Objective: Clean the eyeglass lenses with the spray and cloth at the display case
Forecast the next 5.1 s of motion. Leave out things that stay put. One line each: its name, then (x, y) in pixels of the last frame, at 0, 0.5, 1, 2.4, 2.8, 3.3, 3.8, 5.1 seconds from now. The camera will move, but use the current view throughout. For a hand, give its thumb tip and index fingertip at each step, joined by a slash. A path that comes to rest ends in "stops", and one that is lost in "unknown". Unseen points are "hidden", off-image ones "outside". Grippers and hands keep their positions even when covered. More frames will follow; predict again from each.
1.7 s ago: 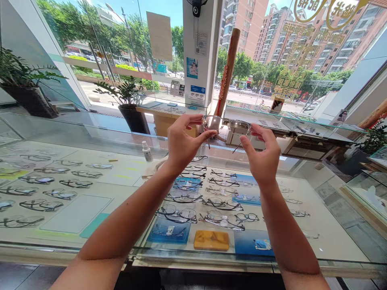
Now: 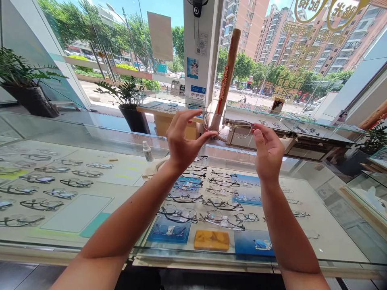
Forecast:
thin metal-framed eyeglasses: (229, 126) (228, 126) (229, 127) (224, 135) (224, 137) (224, 137) (228, 141) (224, 132)
left hand: (218, 134)/(203, 112) (218, 135)/(203, 112) (218, 135)/(205, 112) (228, 145)/(221, 122) (230, 148)/(225, 125) (230, 147)/(224, 123) (230, 150)/(225, 124) (234, 144)/(229, 144)
right hand: (256, 132)/(254, 126) (256, 133)/(256, 127) (257, 133)/(257, 131) (240, 141)/(237, 141) (238, 143)/(236, 144) (238, 143)/(235, 145) (236, 144)/(234, 146) (232, 145)/(225, 141)

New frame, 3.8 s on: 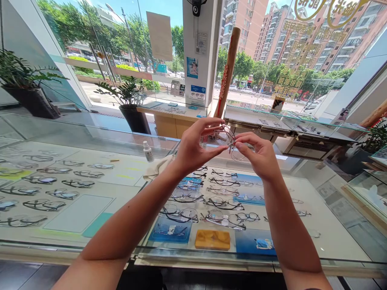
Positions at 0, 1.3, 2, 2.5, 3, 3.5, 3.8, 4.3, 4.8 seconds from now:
thin metal-framed eyeglasses: (229, 141) (224, 132) (205, 151) (196, 160) stops
black-framed eyeglasses: (179, 216) (179, 216) (179, 216) (179, 216) (179, 216) (179, 216) (184, 218) (189, 204) (219, 164)
left hand: (230, 150)/(225, 123) (234, 143)/(230, 144) (228, 161)/(228, 161) (223, 164)/(223, 165) (224, 167)/(223, 165) (180, 211)/(182, 209) (179, 217)/(180, 215) (191, 204)/(186, 206) (221, 165)/(217, 167)
right hand: (236, 144)/(234, 145) (232, 145)/(225, 140) (257, 156)/(267, 170) (253, 156)/(263, 170) (253, 156)/(264, 171) (244, 167)/(252, 165) (241, 168)/(250, 167) (241, 166)/(253, 168) (235, 169)/(244, 170)

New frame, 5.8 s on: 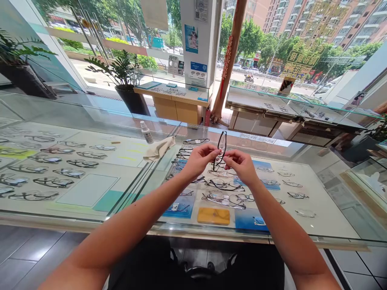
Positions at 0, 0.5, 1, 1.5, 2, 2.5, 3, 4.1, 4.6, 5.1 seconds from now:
black-framed eyeglasses: (221, 151) (222, 152) (222, 152) (220, 149) (206, 141) (214, 144) (215, 145) (222, 150) (227, 157) (222, 152)
left hand: (222, 153)/(219, 153) (224, 154)/(220, 154) (223, 154)/(220, 154) (219, 148)/(215, 150) (206, 137)/(201, 140) (214, 147)/(212, 147) (215, 148)/(212, 149) (221, 153)/(219, 155) (227, 161)/(224, 163) (223, 155)/(219, 156)
right hand: (223, 158)/(224, 158) (224, 158)/(225, 159) (225, 158)/(227, 160) (230, 157)/(231, 158) (229, 154)/(230, 158) (219, 167)/(214, 149) (220, 165)/(218, 146) (240, 147)/(240, 140) (240, 148)/(236, 144) (226, 155)/(225, 145)

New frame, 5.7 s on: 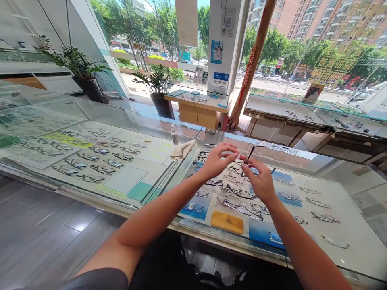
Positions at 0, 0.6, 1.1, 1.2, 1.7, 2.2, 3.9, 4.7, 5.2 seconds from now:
black-framed eyeglasses: (250, 158) (262, 152) (275, 133) (290, 122) (267, 127) (256, 132) (264, 127) stops
small spray bottle: (174, 135) (173, 132) (197, 115) (210, 113) (235, 120) (232, 121) (178, 122) hidden hidden
left hand: (238, 154)/(238, 155) (183, 137)/(175, 132) (205, 121)/(202, 118) (218, 118)/(216, 117) (235, 94)/(234, 130) (240, 111)/(235, 134) (185, 127)/(181, 127) (183, 132)/(173, 125) unknown
right hand: (242, 165)/(239, 161) (258, 155)/(251, 155) (273, 134)/(263, 139) (285, 123)/(273, 130) (263, 124)/(254, 135) (253, 128)/(245, 139) (267, 121)/(258, 129) stops

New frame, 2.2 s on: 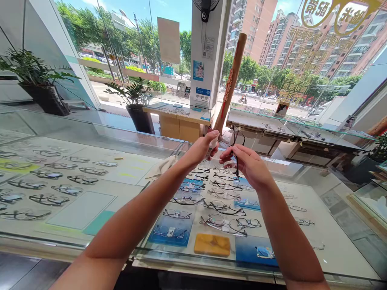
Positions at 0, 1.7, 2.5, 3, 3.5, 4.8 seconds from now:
black-framed eyeglasses: (235, 150) (241, 145) (241, 145) (243, 144) (243, 143) (243, 140)
small spray bottle: (212, 141) (157, 139) hidden hidden hidden (156, 148)
beige cleaning cloth: (165, 168) (165, 168) (165, 168) (168, 164) (171, 160) (222, 160)
left hand: (219, 130)/(216, 151) (166, 143)/(161, 143) (163, 149)/(152, 142) unknown
right hand: (231, 147)/(225, 157) (243, 139)/(236, 147) (243, 140)/(235, 147) (244, 139)/(237, 146) (245, 139)/(238, 146) (244, 140)/(234, 142)

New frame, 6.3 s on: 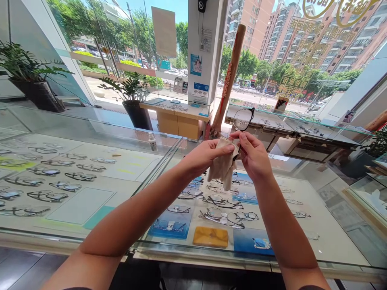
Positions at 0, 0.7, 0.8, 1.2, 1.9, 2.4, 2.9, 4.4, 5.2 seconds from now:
black-framed eyeglasses: (241, 131) (242, 131) (243, 131) (243, 130) (244, 132) (239, 133) (240, 131) (234, 137) (225, 143)
beige cleaning cloth: (223, 162) (225, 158) (227, 158) (226, 159) (225, 158) (221, 156) (220, 156) (207, 146) (208, 146)
left hand: (237, 146)/(234, 153) (240, 152)/(237, 146) (238, 147)/(238, 146) (239, 147)/(237, 147) (238, 148)/(235, 152) (236, 142)/(235, 144) (232, 140)/(233, 150) (211, 118)/(212, 130) (222, 132)/(218, 137)
right hand: (240, 133)/(231, 136) (240, 133)/(232, 135) (241, 132)/(233, 134) (239, 134)/(230, 136) (241, 134)/(233, 135) (235, 138)/(227, 136) (238, 137)/(232, 134) (238, 138)/(232, 141) (225, 146)/(220, 149)

